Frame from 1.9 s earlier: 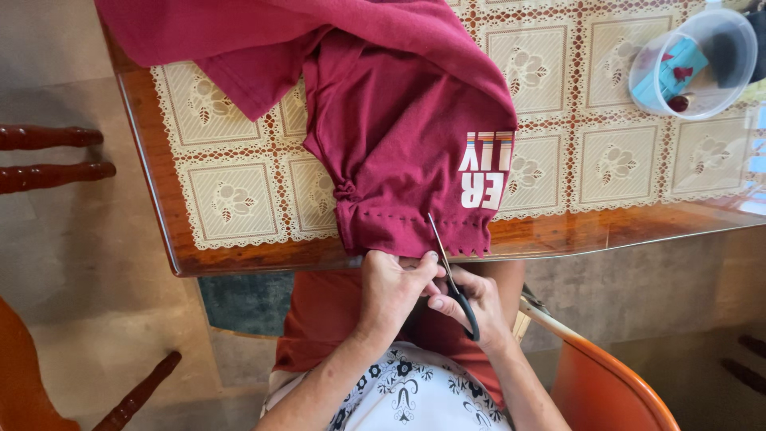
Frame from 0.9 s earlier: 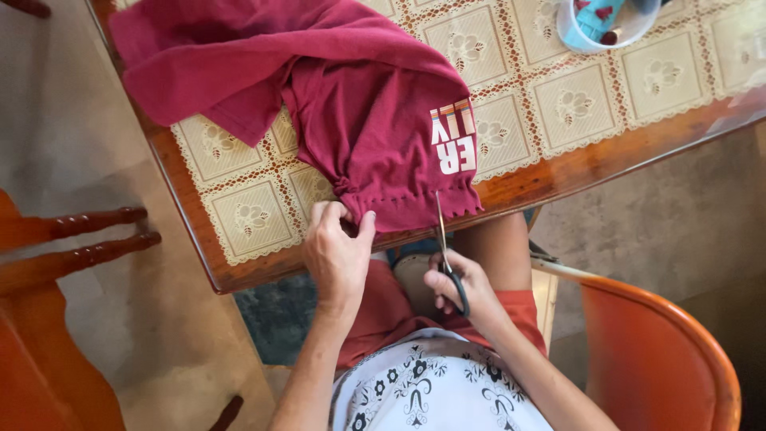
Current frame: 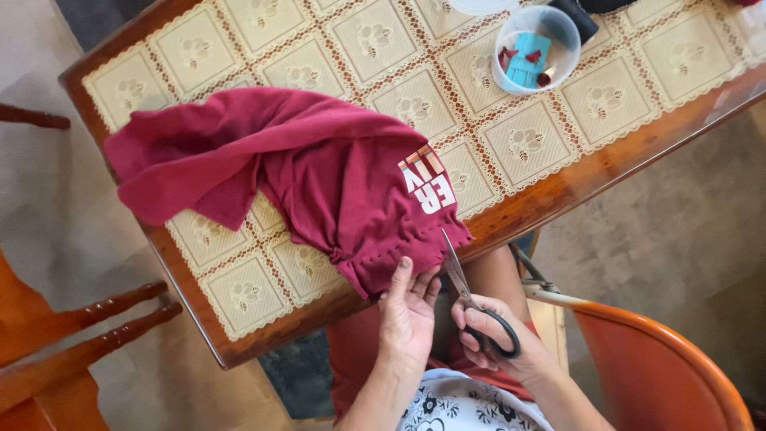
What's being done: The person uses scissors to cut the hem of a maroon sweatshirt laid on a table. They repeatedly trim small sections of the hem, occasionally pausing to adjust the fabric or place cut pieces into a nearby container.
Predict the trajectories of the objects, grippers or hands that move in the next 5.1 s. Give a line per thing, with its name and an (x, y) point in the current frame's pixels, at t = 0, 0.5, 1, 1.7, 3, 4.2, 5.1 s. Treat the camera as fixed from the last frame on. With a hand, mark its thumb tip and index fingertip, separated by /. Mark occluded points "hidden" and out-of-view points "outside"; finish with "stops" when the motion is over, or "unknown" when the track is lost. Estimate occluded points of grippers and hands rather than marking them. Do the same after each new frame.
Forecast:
black-handled scissors: (467, 299) (469, 323) (472, 312) (457, 305) (448, 312) (448, 293) (459, 287)
maroon sweatshirt: (314, 174) (328, 167) (324, 170) (331, 182) (345, 191) (334, 177) (339, 178)
left hand: (403, 260)/(411, 261) (417, 256)/(411, 261) (409, 264)/(410, 267) (434, 267)/(434, 276) (432, 270)/(428, 277) (433, 270)/(433, 283) (435, 273)/(433, 290)
right hand: (470, 311)/(466, 323) (465, 345)/(462, 345) (474, 331)/(470, 337) (434, 320)/(446, 311) (428, 313)/(435, 317) (428, 302)/(433, 303) (454, 302)/(434, 300)

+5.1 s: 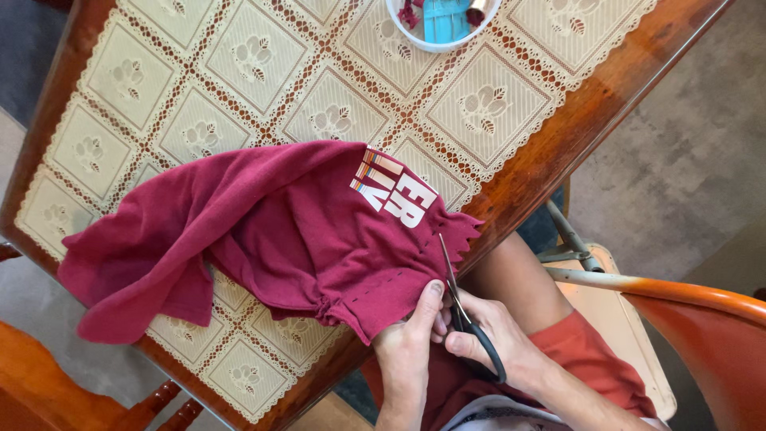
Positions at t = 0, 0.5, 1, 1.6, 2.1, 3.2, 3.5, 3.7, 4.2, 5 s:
black-handled scissors: (458, 308) (459, 308) (460, 306) (511, 297) (496, 256) (483, 245) (493, 245) (561, 227) outside (511, 200)
maroon sweatshirt: (287, 225) (283, 227) (283, 228) (274, 223) (266, 230) (255, 245) (263, 235) (278, 230) (240, 228) (244, 215)
left hand: (434, 288)/(438, 308) (438, 292)/(441, 305) (441, 289)/(447, 304) (421, 277)/(428, 289) (424, 275)/(429, 284) (429, 249)/(436, 240) (423, 207)/(426, 202) (425, 213)/(432, 210) (416, 217)/(431, 226) (424, 226)/(426, 231)
right hand: (450, 341)/(439, 323) (443, 339)/(449, 325) (442, 334)/(446, 322) (468, 327)/(483, 296) (458, 280)/(484, 224) (443, 281)/(466, 209) (452, 277)/(462, 217) (502, 249)/(523, 194) outside (450, 245)/(484, 173)

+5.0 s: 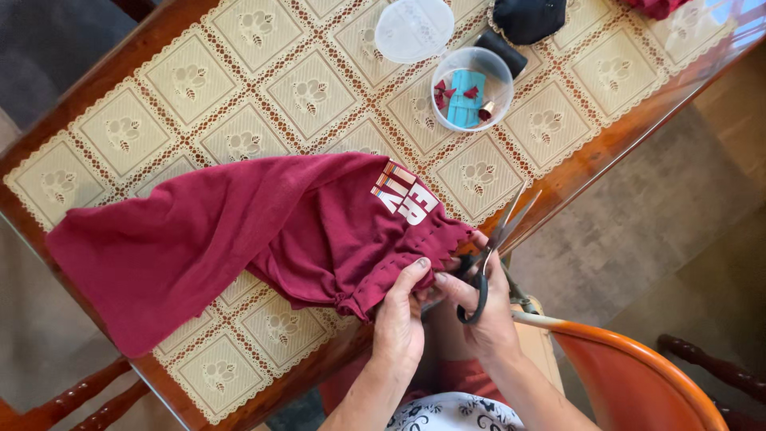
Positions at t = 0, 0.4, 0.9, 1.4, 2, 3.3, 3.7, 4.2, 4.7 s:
black-handled scissors: (487, 254) (487, 255) (477, 266) (514, 214) (468, 124) (385, 213) (356, 255) (365, 238) (372, 238)
maroon sweatshirt: (281, 230) (279, 234) (278, 242) (267, 237) (256, 238) (270, 225) (274, 229) (277, 221) (277, 222)
left hand: (420, 264)/(420, 269) (421, 275)/(421, 275) (414, 278)/(412, 282) (412, 273)/(415, 282) (404, 278)/(413, 282) (260, 302)/(259, 299) (321, 290)/(303, 302) (306, 285)/(310, 280) (305, 278)/(311, 290)
right hand: (442, 280)/(468, 233) (442, 284)/(458, 236) (435, 292)/(456, 240) (467, 224)/(491, 185) (460, 155)/(466, 113) (369, 233)/(376, 212) (353, 278)/(357, 250) (360, 268)/(370, 236) (354, 274)/(356, 245)

